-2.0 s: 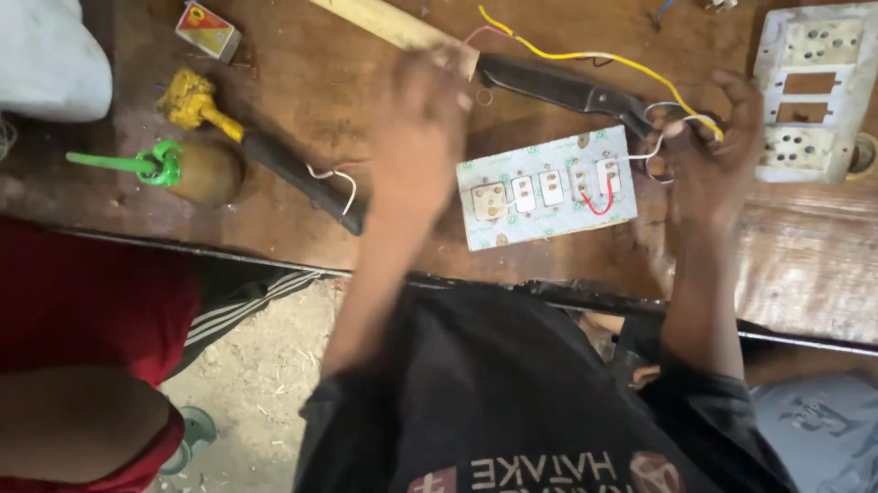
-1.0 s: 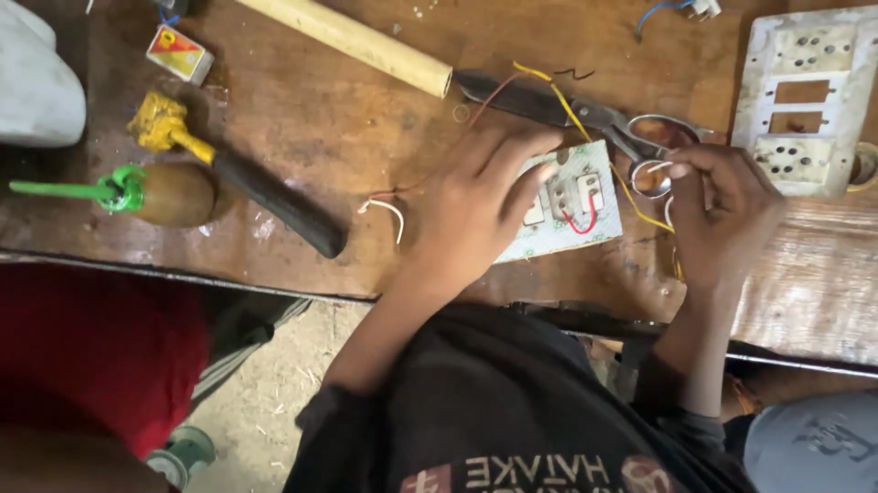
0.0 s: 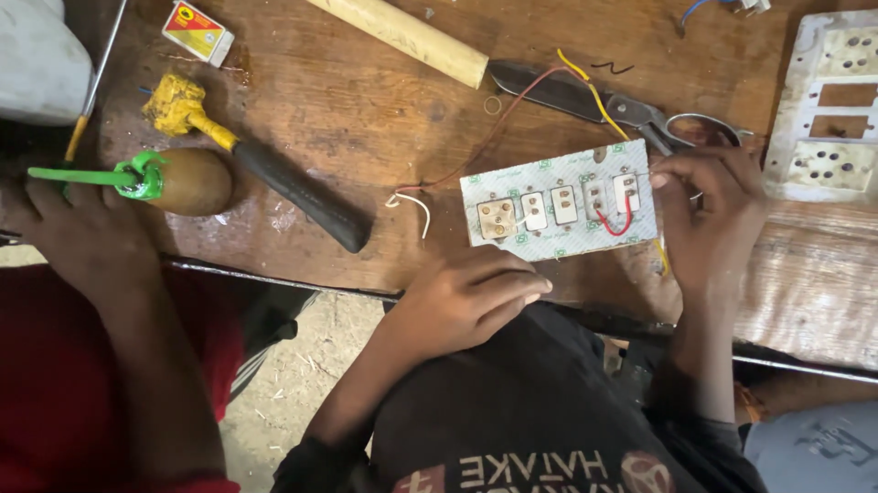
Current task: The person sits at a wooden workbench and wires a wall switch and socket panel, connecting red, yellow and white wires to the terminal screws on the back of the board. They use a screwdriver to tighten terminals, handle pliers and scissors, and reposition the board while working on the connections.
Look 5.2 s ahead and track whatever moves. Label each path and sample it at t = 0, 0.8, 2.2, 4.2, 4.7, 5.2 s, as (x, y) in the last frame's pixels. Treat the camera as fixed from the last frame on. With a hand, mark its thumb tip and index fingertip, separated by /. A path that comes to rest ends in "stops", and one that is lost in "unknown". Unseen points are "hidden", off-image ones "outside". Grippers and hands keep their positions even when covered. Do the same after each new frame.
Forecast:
white switch and socket board with red jumper: (558, 204) (558, 204) (554, 209) (563, 230) (563, 230) (565, 222)
short curved white wire: (420, 204) (420, 204) (420, 204) (437, 195) (770, 114) (669, 230)
yellow wire: (604, 112) (604, 112) (604, 112) (658, 69) (495, 67) (495, 67)
left hand: (533, 300)/(543, 287) (543, 298)/(558, 282) (593, 194)/(626, 173) (437, 195)/(414, 168) (636, 146)/(645, 113) (587, 205)/(596, 187)
right hand: (663, 180)/(662, 175) (638, 185)/(640, 173) (655, 195)/(661, 187) (679, 95)/(687, 75) (660, 180)/(661, 130) (647, 216)/(647, 202)

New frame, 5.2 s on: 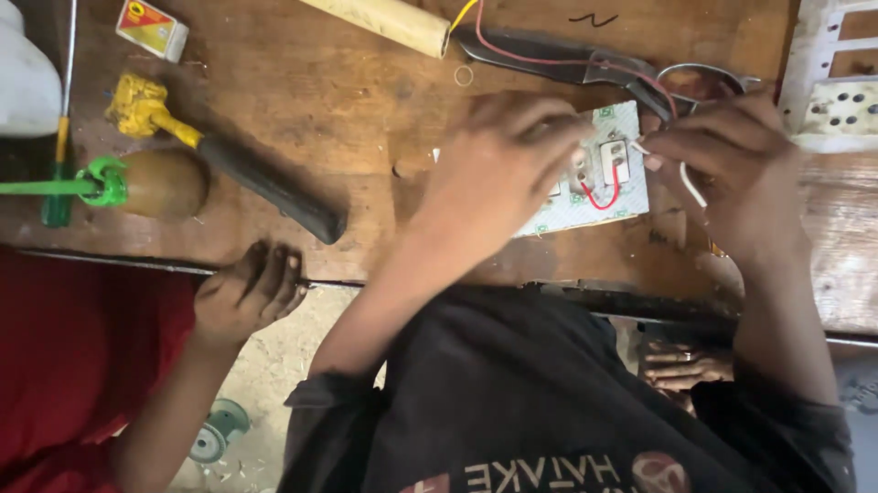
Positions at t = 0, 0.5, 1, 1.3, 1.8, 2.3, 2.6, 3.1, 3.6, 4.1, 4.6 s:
short curved white wire: (683, 170) (692, 164) (686, 157) (692, 152) (682, 153) (675, 151) (681, 151) (687, 153) (712, 155) (714, 178) (728, 197)
long dull red wire: (569, 62) (569, 62) (569, 62) (569, 62) (569, 62) (569, 62) (569, 62) (569, 62) (569, 62) (569, 62) (624, 96)
left hand: (577, 153)/(584, 131) (582, 165)/(617, 135) (589, 155)/(613, 150) (597, 155)/(612, 140) (600, 157)/(618, 149) (608, 162)/(619, 142) (610, 159)/(624, 142) (609, 154)/(614, 138) (599, 142)/(621, 133) (635, 168)/(638, 154) (603, 121)/(601, 133)
right hand: (656, 157)/(653, 141) (652, 150)/(657, 132) (665, 153)/(667, 146) (666, 152)/(669, 146) (664, 149)/(661, 145) (656, 144)/(659, 143) (655, 145)/(658, 142) (654, 145)/(662, 146) (669, 155)/(671, 141) (660, 167)/(665, 165) (679, 172)/(693, 166)

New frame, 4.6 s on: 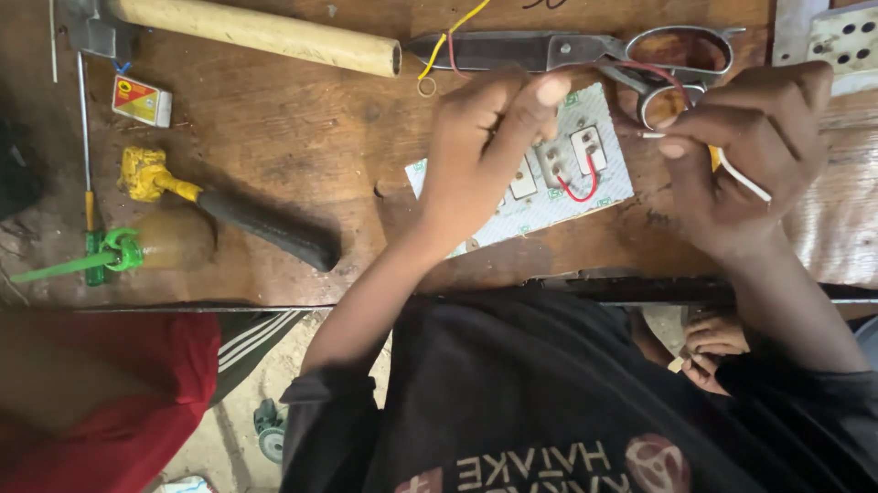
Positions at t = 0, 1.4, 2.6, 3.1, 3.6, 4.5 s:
short curved white wire: (720, 157) (712, 156) (719, 164) (709, 180) (702, 156) (675, 136)
long dull red wire: (583, 64) (521, 80) stops
left hand: (558, 100)/(564, 110) (631, 159)/(627, 130) (652, 151)/(636, 142) (654, 186)/(644, 144) (587, 118)/(546, 121) (526, 123)/(529, 106)
right hand: (663, 136)/(679, 127) (656, 142)/(675, 132) (669, 144)/(684, 136) (659, 159)/(673, 152) (668, 138)/(676, 139) (647, 139)/(648, 137)

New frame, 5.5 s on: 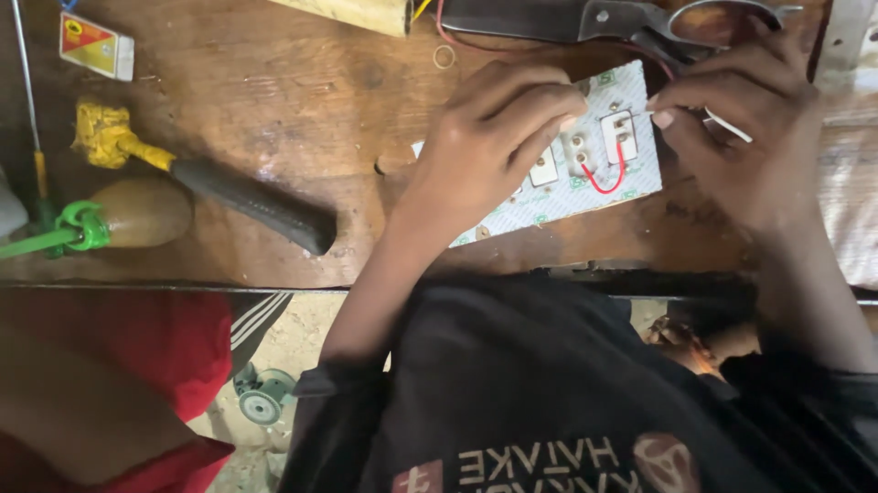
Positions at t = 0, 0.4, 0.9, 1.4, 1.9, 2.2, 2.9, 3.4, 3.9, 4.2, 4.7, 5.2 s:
short curved white wire: (707, 114) (704, 121) (695, 131) (690, 135) (681, 132) (689, 125) (692, 122) (702, 117) (703, 116) (703, 116) (704, 113) (698, 111)
left hand: (571, 120)/(573, 101) (568, 126)/(571, 102) (567, 129)/(573, 105) (593, 129)/(616, 103) (592, 132)/(625, 102) (596, 127)/(633, 104) (615, 132)/(675, 85) (612, 120)/(676, 59) (592, 119)/(653, 92) (585, 123)/(650, 98) (598, 117)/(639, 91) (583, 121)/(640, 89)
right hand: (677, 121)/(676, 112) (674, 125)/(670, 119) (666, 123)/(669, 124) (661, 127)/(664, 126) (648, 124)/(654, 117) (651, 120)/(661, 114) (657, 125)/(675, 98) (666, 193)/(791, 19) (666, 183)/(785, 18) (663, 180)/(779, 24) (677, 170)/(792, 23) (681, 162)/(797, 24)

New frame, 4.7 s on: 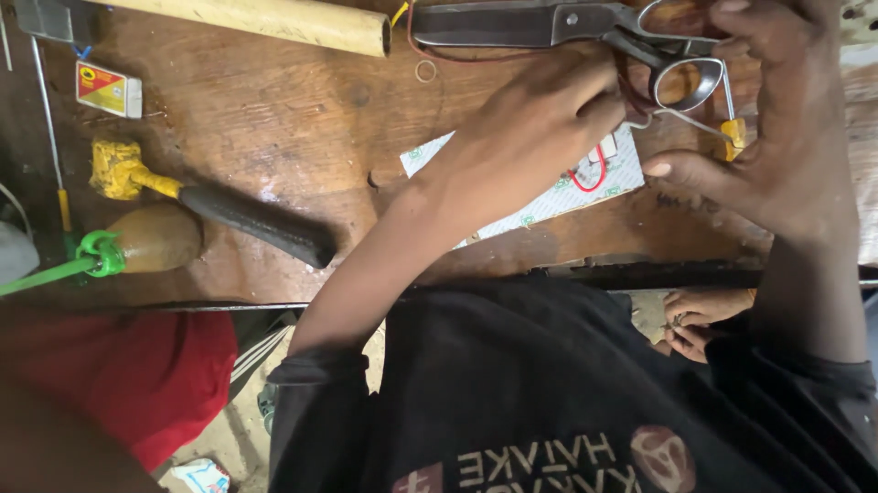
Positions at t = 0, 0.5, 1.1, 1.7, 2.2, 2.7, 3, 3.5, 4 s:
white switch and socket board with red jumper: (523, 155) (519, 155) (517, 154) (520, 153) (475, 172) (464, 177) (495, 165) (495, 158) (489, 158)
short curved white wire: (669, 112) (664, 111) (662, 112) (669, 109) (645, 124) (622, 140) (608, 148) hidden hidden
left hand: (570, 123)/(606, 95) (558, 127)/(607, 94) (569, 129)/(602, 95) (535, 124)/(618, 79) (428, 152)/(439, 94) (440, 165)/(465, 127) (537, 152)/(546, 126) (552, 141)/(563, 83) (553, 139)/(560, 94)
right hand: (649, 169)/(738, 24) (652, 161)/(743, 24) (652, 159)/(732, 24) (656, 153)/(726, 32) (601, 104)/(590, 110) (619, 121)/(623, 114) (607, 134)/(602, 125) (611, 127)/(604, 117) (596, 126)/(594, 116)

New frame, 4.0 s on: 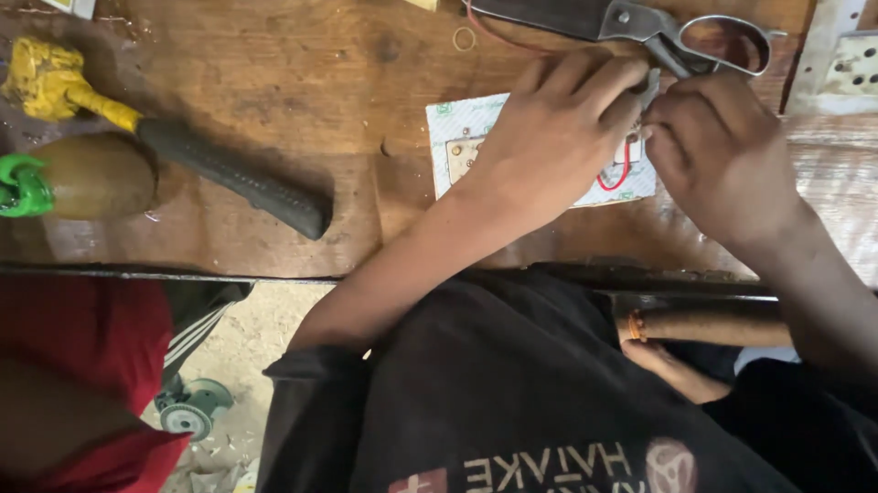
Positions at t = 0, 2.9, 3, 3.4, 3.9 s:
white switch and socket board with red jumper: (542, 147) (621, 123) (605, 125) (615, 151) (554, 116)
left hand: (613, 135)/(628, 92) (664, 95)/(671, 72) (656, 92)/(666, 66) (683, 131)/(745, 67) (495, 126)/(491, 70)

